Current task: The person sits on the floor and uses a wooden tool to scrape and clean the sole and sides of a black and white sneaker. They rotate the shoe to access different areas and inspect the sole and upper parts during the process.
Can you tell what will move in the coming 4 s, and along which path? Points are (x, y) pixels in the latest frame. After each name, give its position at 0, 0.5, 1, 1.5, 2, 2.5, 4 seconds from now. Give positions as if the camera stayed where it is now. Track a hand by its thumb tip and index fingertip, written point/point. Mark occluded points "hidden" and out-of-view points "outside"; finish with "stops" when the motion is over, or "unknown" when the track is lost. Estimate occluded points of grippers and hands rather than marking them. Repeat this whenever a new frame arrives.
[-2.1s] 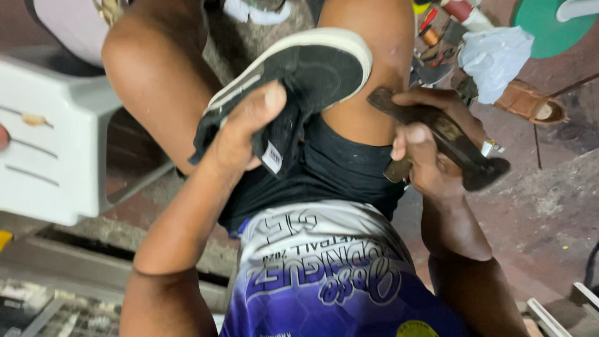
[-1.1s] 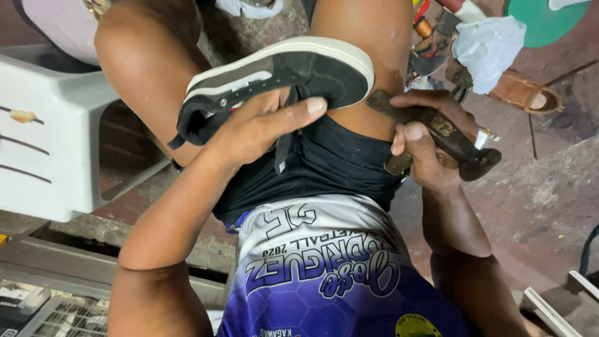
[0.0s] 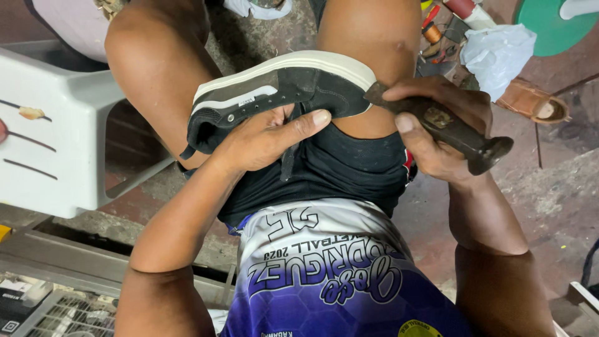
black and white sneaker: (281, 92) (279, 89) (276, 89) (279, 102) (275, 104) (281, 109) (270, 95)
cobbler's hammer with wooden handle: (438, 120) (444, 121) (424, 103) (429, 101) (399, 98) (413, 113) (403, 147)
left hand: (322, 114)/(335, 97) (297, 88)/(324, 99) (298, 86)/(311, 104) (309, 117)/(323, 108) (309, 120)/(322, 117) (322, 120)/(326, 131) (324, 134)/(307, 150)
right hand: (392, 110)/(394, 92) (401, 119)/(400, 96) (378, 98)/(376, 79) (378, 100)/(376, 81) (355, 100)/(354, 84) (369, 109)/(365, 91) (370, 142)/(370, 124)

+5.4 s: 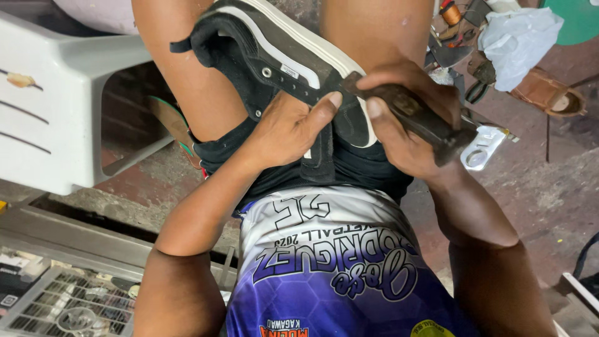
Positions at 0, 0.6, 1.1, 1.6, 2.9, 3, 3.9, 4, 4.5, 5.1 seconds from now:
black and white sneaker: (290, 73) (292, 81) (285, 81) (287, 90) (295, 94) (295, 92) (294, 94) stops
cobbler's hammer with wooden handle: (410, 110) (418, 111) (398, 111) (398, 112) (395, 150) (394, 143) (385, 112) (380, 106) (393, 93) (361, 72)
left hand: (336, 98)/(342, 85) (329, 99)/(332, 88) (320, 101)/(324, 101) (317, 115)/(324, 106) (309, 116)/(315, 115) (310, 116)/(315, 116) (297, 97)/(306, 111) (297, 96)/(305, 109) (277, 86)/(282, 74) (267, 78)/(277, 50)
right hand: (367, 100)/(368, 84) (377, 109)/(372, 98) (358, 106)/(356, 91) (359, 110)/(356, 97) (365, 145)/(366, 124) (361, 139)/(360, 119) (346, 109)/(343, 96) (340, 101)/(338, 88) (355, 95)/(350, 81) (318, 64)/(317, 62)

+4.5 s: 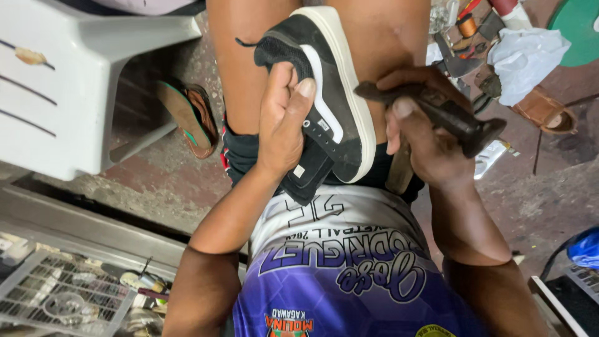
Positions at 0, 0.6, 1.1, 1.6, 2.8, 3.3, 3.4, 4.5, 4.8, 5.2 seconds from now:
black and white sneaker: (324, 97) (319, 97) (318, 98) (321, 89) (336, 71) (331, 73) (328, 73) (347, 42) stops
cobbler's hammer with wooden handle: (431, 105) (402, 82) (406, 96) (395, 51) (430, 89) (423, 66) (433, 57) (456, 96) (459, 91) (464, 73)
left hand: (309, 88)/(312, 76) (300, 79)/(310, 52) (302, 83)/(312, 54) (296, 66)/(300, 37) (349, 66)/(350, 46) (344, 64)/(345, 57) (346, 70)/(345, 58) (381, 69)/(383, 40) (381, 72)/(383, 45) (378, 73)/(376, 52)
right hand: (393, 104)/(387, 89) (362, 71)/(358, 68) (361, 86)/(359, 73) (347, 45)/(347, 42) (395, 75)/(392, 58) (383, 53)/(381, 41) (394, 55)/(389, 45) (421, 81)/(420, 69) (422, 75)/(421, 63) (417, 58)/(413, 47)

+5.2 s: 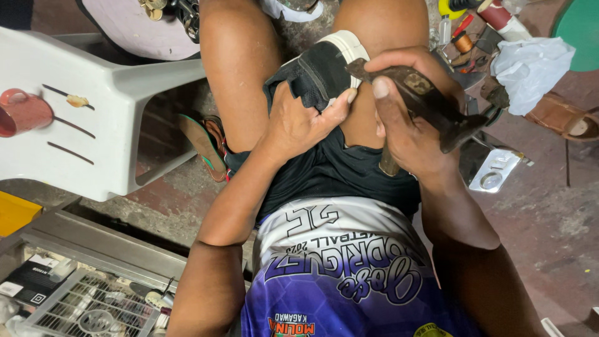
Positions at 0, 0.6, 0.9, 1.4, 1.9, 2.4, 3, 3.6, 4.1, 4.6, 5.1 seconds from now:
black and white sneaker: (318, 73) (312, 79) (303, 77) (303, 75) (288, 49) (293, 60) (297, 63) (294, 68) (283, 88) (286, 85) (288, 81)
cobbler's hammer with wooden handle: (417, 92) (444, 87) (425, 98) (430, 108) (479, 109) (547, 116) (501, 96) (471, 138) (481, 149) (391, 168) (352, 113)
left hand: (351, 96)/(347, 78) (338, 100)/(335, 76) (345, 114)/(334, 95) (348, 110)/(334, 85) (341, 105)/(305, 77) (337, 108)/(319, 81) (350, 121)/(317, 102) (319, 120)/(336, 97) (330, 159)/(336, 127) (337, 146)/(339, 122) (335, 146)/(336, 128)
right hand: (372, 82)/(373, 73) (424, 99)/(479, 71) (402, 133)/(443, 111) (415, 141)/(424, 127) (448, 135)/(451, 114) (512, 137)/(493, 110) (446, 117)/(434, 126) (415, 145)/(444, 120) (445, 167)/(433, 161) (370, 162)/(386, 142) (335, 133)/(336, 117)

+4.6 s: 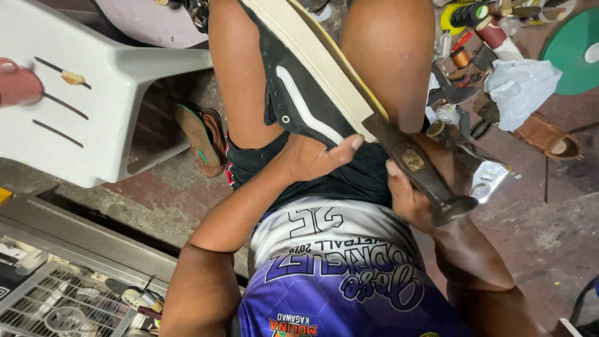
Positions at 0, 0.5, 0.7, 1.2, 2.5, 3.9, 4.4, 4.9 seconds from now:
black and white sneaker: (311, 77) (313, 73) (311, 69) (321, 119) (327, 100) (328, 108) (327, 106) (328, 112)
cobbler's hammer with wooden handle: (414, 165) (384, 106) (374, 84) (426, 168) (388, 79) (394, 57) (408, 127) (442, 137)
left hand: (355, 141)/(360, 119) (354, 141)/(356, 124) (356, 141)/(352, 104) (362, 187)/(361, 144) (364, 165)/(353, 131) (352, 167)/(346, 131) (350, 167)/(343, 132) (339, 168)/(335, 136)
right hand: (392, 158)/(411, 139) (364, 124)/(367, 108) (347, 101)/(363, 83) (398, 172)/(417, 135) (353, 89)/(372, 57) (362, 74)/(378, 42) (378, 141)/(389, 110) (409, 149)/(407, 134)

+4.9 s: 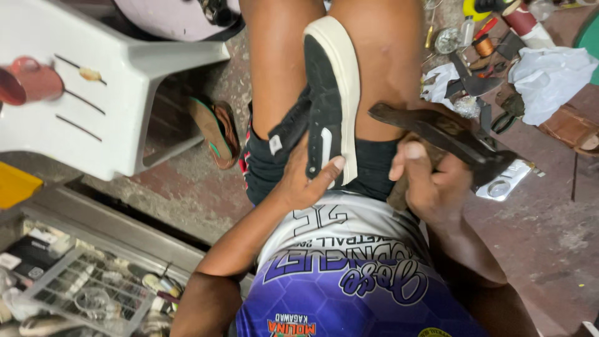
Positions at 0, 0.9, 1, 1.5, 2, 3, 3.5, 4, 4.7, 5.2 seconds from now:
black and white sneaker: (328, 108) (333, 102) (339, 98) (356, 104) (343, 104) (348, 92) (354, 93) (356, 89) (360, 84) (369, 86)
cobbler's hammer with wooden handle: (446, 136) (476, 19) (517, 46) (486, 76) (457, 106) (532, 140) (511, 106) (504, 98) outside (553, 57)
left hand: (338, 166)/(335, 132) (360, 169)/(349, 117) (363, 178)/(346, 126) (309, 158)/(330, 107) (323, 147)/(336, 104) (304, 67)/(336, 76) (313, 77)/(351, 73) (320, 76)/(348, 65) (328, 80)/(356, 75) (337, 77)/(368, 60)
right hand: (410, 147)/(408, 131) (440, 35)/outside (474, 68)/(479, 31) (449, 93)/(464, 57) (420, 118)/(433, 87) (498, 143)/(506, 110) (474, 113)/(492, 84) (474, 108)/(483, 95) (539, 91)/(511, 113) (566, 78)/(531, 101)

